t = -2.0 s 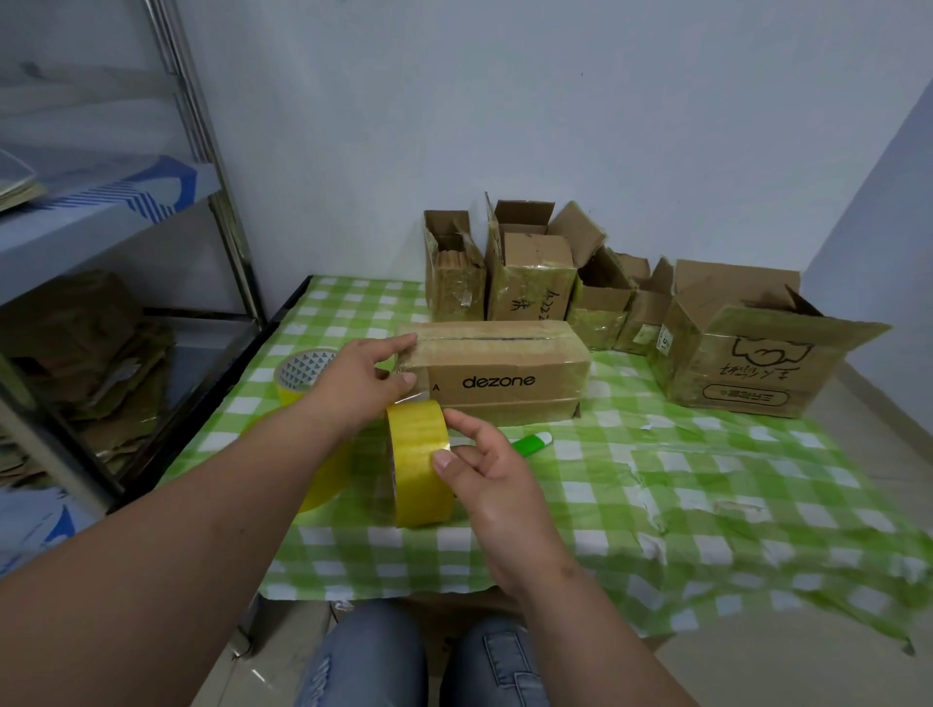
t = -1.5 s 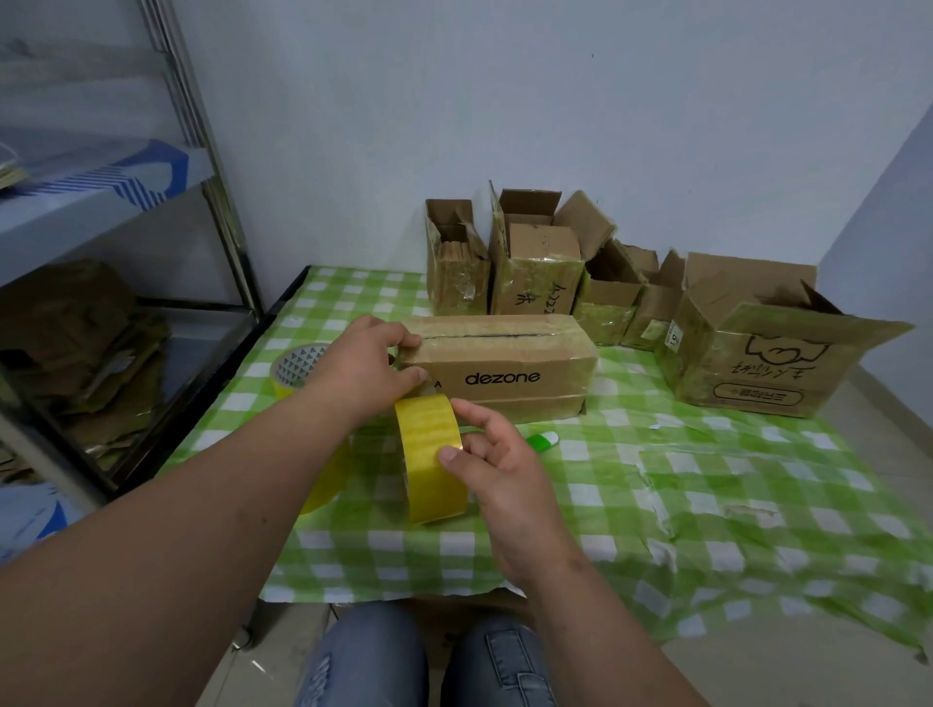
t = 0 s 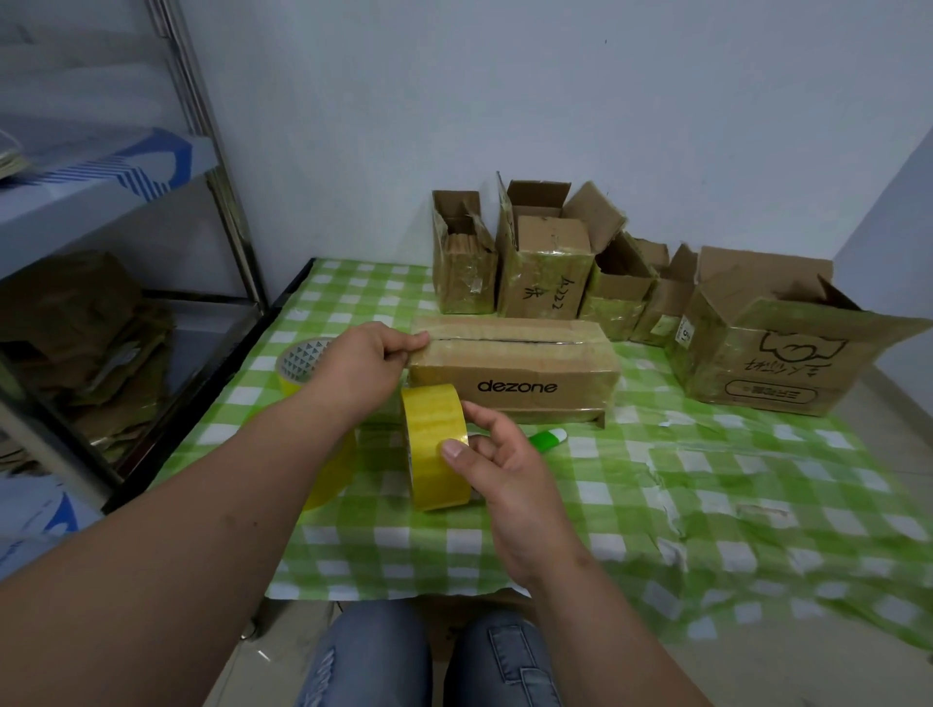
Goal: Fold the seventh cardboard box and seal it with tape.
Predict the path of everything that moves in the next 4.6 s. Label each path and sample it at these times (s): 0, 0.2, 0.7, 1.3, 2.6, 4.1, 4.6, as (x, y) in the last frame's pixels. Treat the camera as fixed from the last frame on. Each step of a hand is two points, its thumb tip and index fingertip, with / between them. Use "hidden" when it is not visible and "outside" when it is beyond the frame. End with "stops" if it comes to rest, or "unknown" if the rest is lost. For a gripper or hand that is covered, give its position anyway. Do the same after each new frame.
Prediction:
dezone cardboard box: (513, 372) (512, 370) (514, 369) (513, 357) (511, 358) (518, 353) (518, 353)
green utility knife: (542, 442) (542, 442) (542, 442) (542, 442) (542, 442) (449, 363) (438, 354)
left hand: (403, 343)/(424, 330) (393, 353)/(417, 316) (436, 379)/(416, 374) (436, 389)/(425, 373) (429, 378)/(414, 383) (439, 398)/(422, 384) (441, 418)/(425, 387)
right hand: (439, 449)/(450, 404) (443, 453)/(449, 406) (462, 445)/(454, 431) (450, 367)/(460, 333) (471, 351)/(468, 319) (477, 375)/(451, 365) (465, 373)/(456, 379)

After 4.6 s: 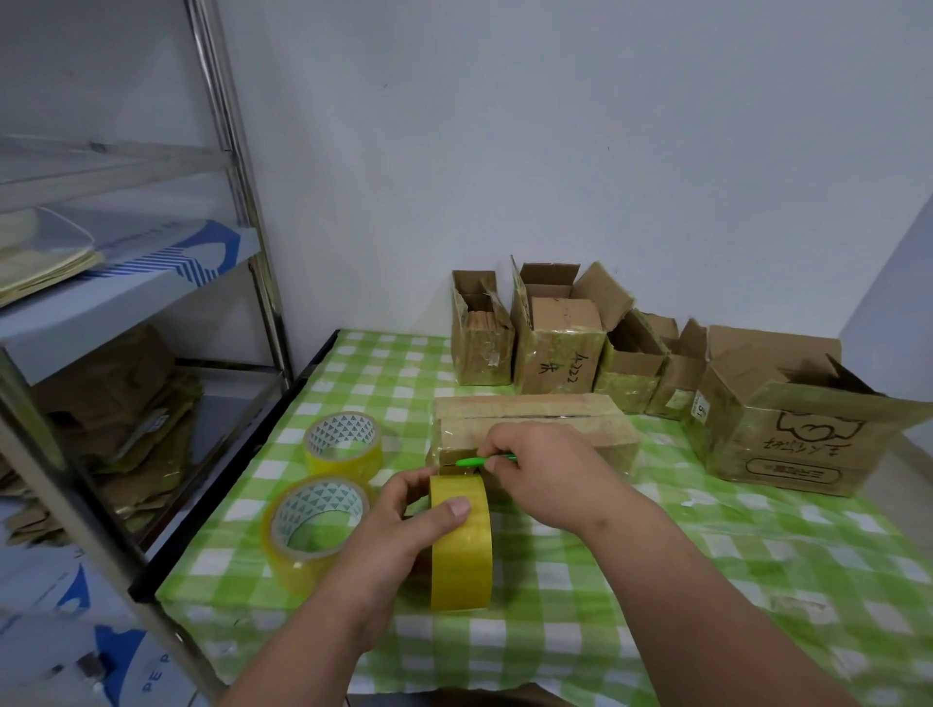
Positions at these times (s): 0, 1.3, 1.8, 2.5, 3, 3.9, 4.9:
green utility knife: (480, 461) (477, 466) (495, 471) (525, 524) hidden hidden hidden
left hand: (470, 505)/(450, 468) (465, 504)/(450, 479) (467, 505)/(457, 478) (463, 505)/(459, 480) (466, 507)/(462, 479) (473, 458)/(475, 427) (440, 446)/(470, 419)
right hand: (489, 454)/(480, 459) (488, 451)/(480, 459) (502, 454)/(499, 464) (536, 516)/(526, 504) (473, 469)/(469, 489) (483, 481)/(493, 491) (494, 476)/(488, 486)

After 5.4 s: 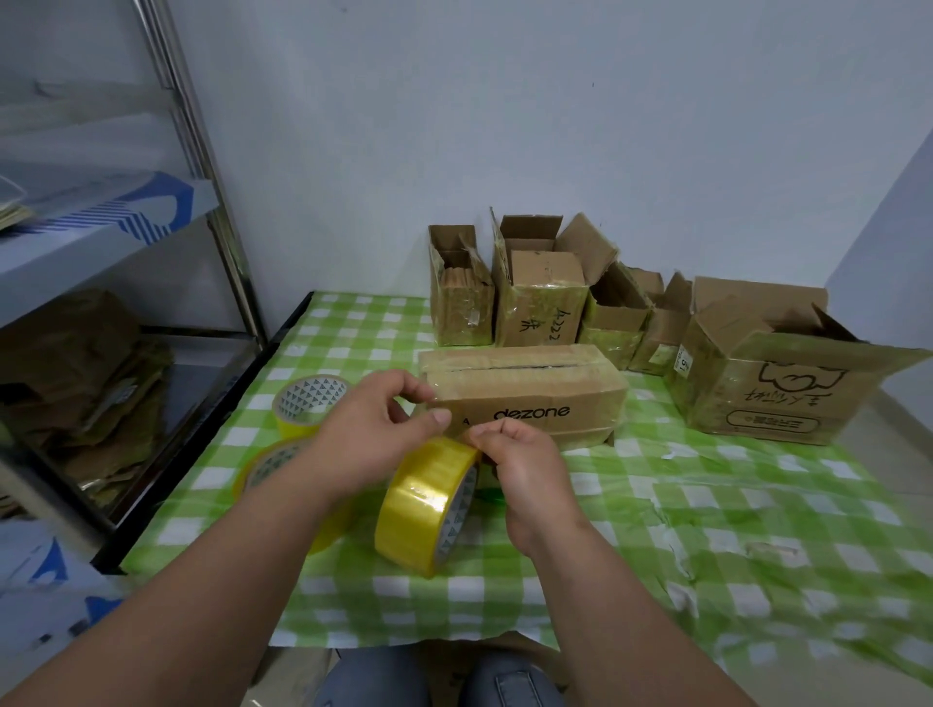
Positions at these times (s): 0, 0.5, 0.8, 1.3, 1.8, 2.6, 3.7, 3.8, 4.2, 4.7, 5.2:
dezone cardboard box: (522, 396) (522, 396) (522, 396) (522, 396) (522, 396) (522, 396) (517, 404) (516, 402) (518, 397) (506, 398) (500, 396)
yellow tape roll: (427, 504) (424, 512) (424, 516) (436, 510) (440, 508) (432, 513) (611, 480) (606, 486) (598, 489) stops
left hand: (444, 409)/(433, 398) (461, 458)/(442, 415) (466, 465)/(447, 421) (456, 446)/(428, 394) (436, 430)/(456, 408) (432, 420)/(445, 429) (428, 411)/(417, 365) (426, 400)/(411, 364) (422, 390)/(412, 351) (416, 359)/(401, 361) (425, 367)/(407, 343)
right hand: (469, 433)/(462, 439) (458, 438)/(455, 443) (459, 424)/(454, 436) (464, 399)/(458, 414) (461, 402)/(516, 355) (438, 431)/(450, 441) (642, 439)/(603, 422) (606, 435)/(570, 413) (594, 393)/(629, 360) (573, 372)/(598, 371) (569, 375)/(590, 345)

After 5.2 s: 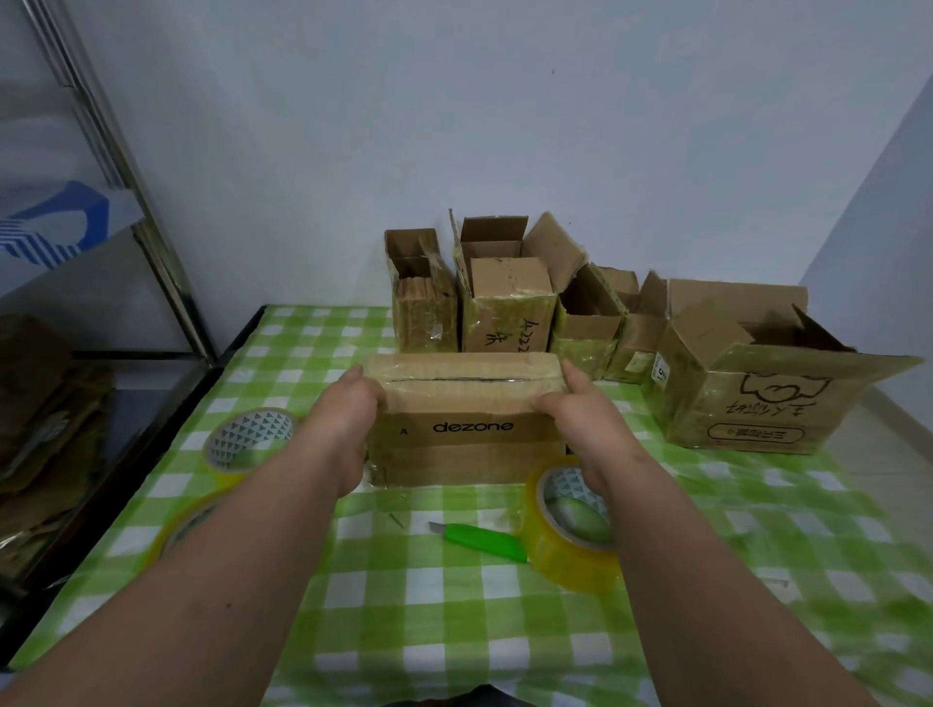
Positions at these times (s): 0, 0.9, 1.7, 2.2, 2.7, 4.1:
dezone cardboard box: (466, 418) (462, 431) (456, 360) (438, 410) (399, 412) (357, 351)
left hand: (379, 394)/(361, 366) (365, 369)/(368, 382) (354, 337)/(347, 337) (346, 408)/(345, 378) (372, 391)/(327, 368) (331, 380)/(347, 346)
right hand: (538, 396)/(560, 359) (543, 375)/(538, 382) (549, 359)/(551, 346) (517, 406)/(513, 391) (488, 431)/(520, 384) (392, 366)/(395, 353)

